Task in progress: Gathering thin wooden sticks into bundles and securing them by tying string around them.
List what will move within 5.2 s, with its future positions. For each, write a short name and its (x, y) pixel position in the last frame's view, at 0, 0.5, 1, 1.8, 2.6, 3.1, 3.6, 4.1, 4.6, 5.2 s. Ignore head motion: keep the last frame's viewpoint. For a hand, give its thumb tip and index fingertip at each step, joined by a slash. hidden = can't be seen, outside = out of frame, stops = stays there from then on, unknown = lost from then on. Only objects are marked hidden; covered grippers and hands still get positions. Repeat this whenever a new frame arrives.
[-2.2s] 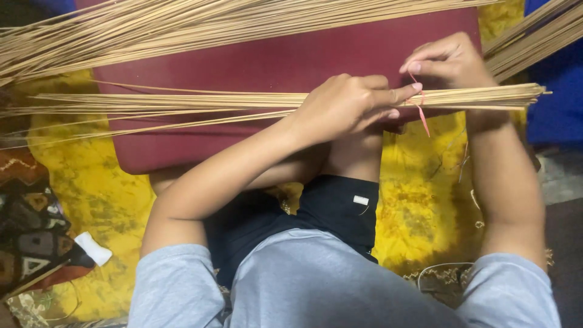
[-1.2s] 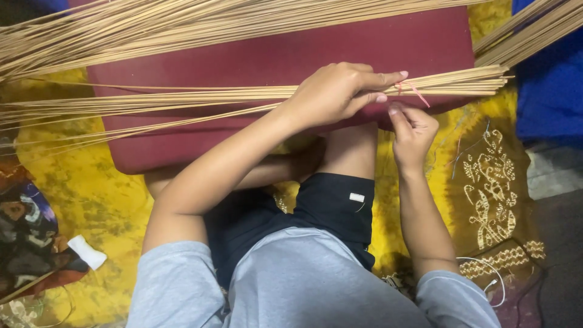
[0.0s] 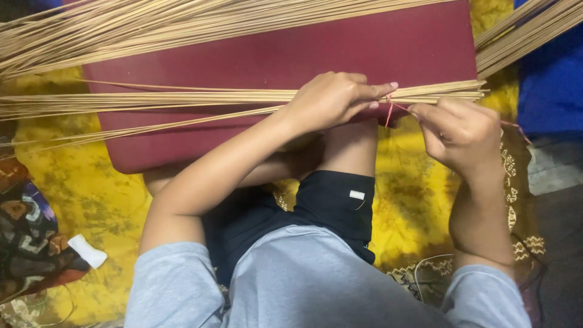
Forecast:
small bundle of thin wooden sticks: (232, 98) (265, 102) (269, 105) (229, 103) (258, 102) (218, 108) (239, 106) (222, 92) (209, 93) (201, 96)
pink string: (391, 101) (405, 106) (403, 114) (381, 95) (387, 97) (367, 81) (379, 111) (369, 67) (363, 55) (365, 56)
left hand: (378, 106)/(396, 87) (386, 116)/(410, 93) (386, 122)/(410, 103) (367, 99)/(383, 85) (368, 105)/(390, 85) (356, 86)/(368, 75) (365, 119)/(386, 100) (359, 74)/(371, 54) (358, 58)/(363, 43) (358, 53)/(363, 54)
right hand: (424, 107)/(415, 113) (422, 79)/(414, 78) (427, 85)/(413, 85) (388, 113)/(385, 113) (382, 82)/(376, 85) (384, 100)/(378, 102) (389, 94)/(387, 100) (374, 71)/(382, 81) (368, 60)/(363, 61) (370, 55)/(365, 57)

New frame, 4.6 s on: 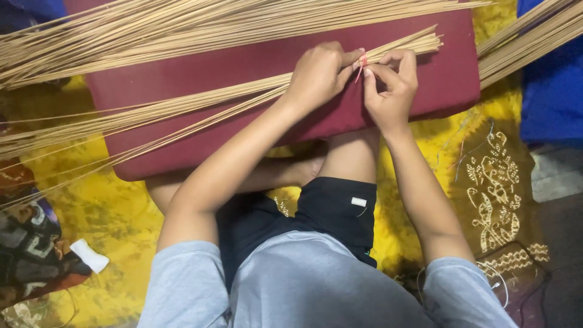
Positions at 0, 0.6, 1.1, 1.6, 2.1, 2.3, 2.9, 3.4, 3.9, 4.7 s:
left hand: (358, 64)/(364, 50) (359, 59)/(364, 60) (359, 60)/(364, 61) (358, 59)/(362, 60) (362, 55)/(366, 61) (363, 56)/(369, 58) (364, 60)/(368, 58) (366, 61)/(363, 62) (365, 60)/(364, 60) (369, 61)/(367, 58)
right hand: (369, 67)/(363, 68) (371, 61)/(366, 63) (378, 75)/(371, 67) (364, 80)/(361, 80) (372, 59)/(367, 61) (373, 57)/(374, 52) (367, 61)/(369, 52) (370, 60)/(368, 54) (374, 58)/(371, 60) (373, 60)/(369, 61)

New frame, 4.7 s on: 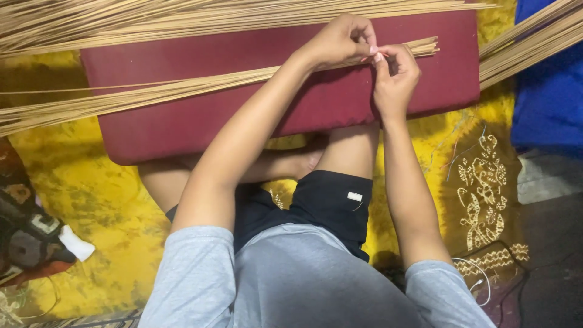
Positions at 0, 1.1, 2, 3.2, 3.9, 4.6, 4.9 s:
small bundle of thin wooden sticks: (200, 87) (205, 87) (214, 88) (209, 88) (208, 87) (215, 86) (215, 86)
left hand: (374, 54)/(373, 50) (374, 43)/(375, 40) (366, 51)/(374, 44) (365, 40)/(372, 37) (371, 35)/(369, 31) (378, 46)/(385, 47) (378, 46)/(388, 48)
right hand: (380, 52)/(375, 53) (375, 52)/(373, 53) (378, 73)/(376, 78) (375, 74)/(374, 74) (375, 48)/(380, 52) (380, 49)/(380, 46) (377, 52)/(376, 47)

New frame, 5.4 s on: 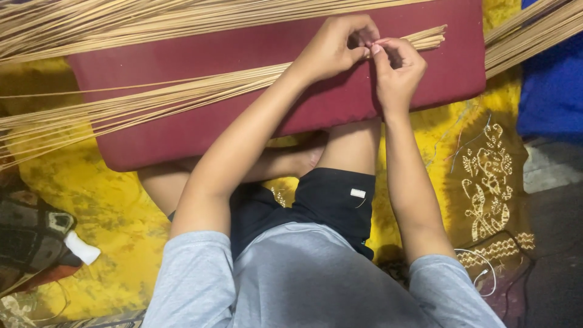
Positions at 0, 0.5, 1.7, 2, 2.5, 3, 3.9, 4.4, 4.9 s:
small bundle of thin wooden sticks: (211, 88) (213, 89) (212, 88) (214, 88) (214, 87) (213, 88) (216, 88) (220, 85) (222, 84)

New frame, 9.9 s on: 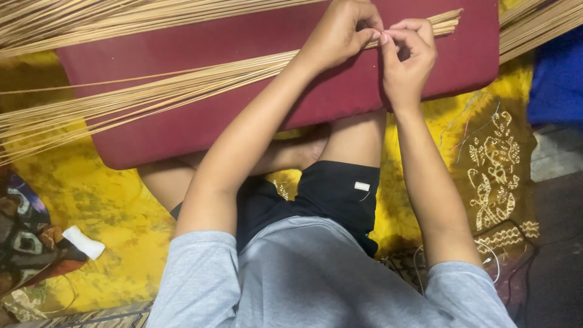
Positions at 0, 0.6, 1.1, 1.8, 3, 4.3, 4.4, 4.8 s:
small bundle of thin wooden sticks: (226, 77) (224, 77) (223, 78) (221, 76) (223, 77) (210, 90) (204, 97) (196, 114)
pink string: (381, 37) (381, 36) (381, 40) (380, 40) (385, 39) (418, 87) (412, 88) (391, 80)
left hand: (378, 34)/(378, 37) (378, 36)/(375, 39) (375, 35)/(376, 38) (371, 31)/(372, 33) (383, 39)/(377, 31) (294, 85)/(289, 93) (285, 91)/(285, 95) (264, 100)/(256, 107)
right hand: (385, 32)/(382, 34) (386, 35)/(384, 38) (389, 42)/(386, 48) (392, 52)/(389, 54) (399, 48)/(393, 40) (419, 81)/(434, 96) (412, 88)/(432, 99) (446, 88)/(438, 59)

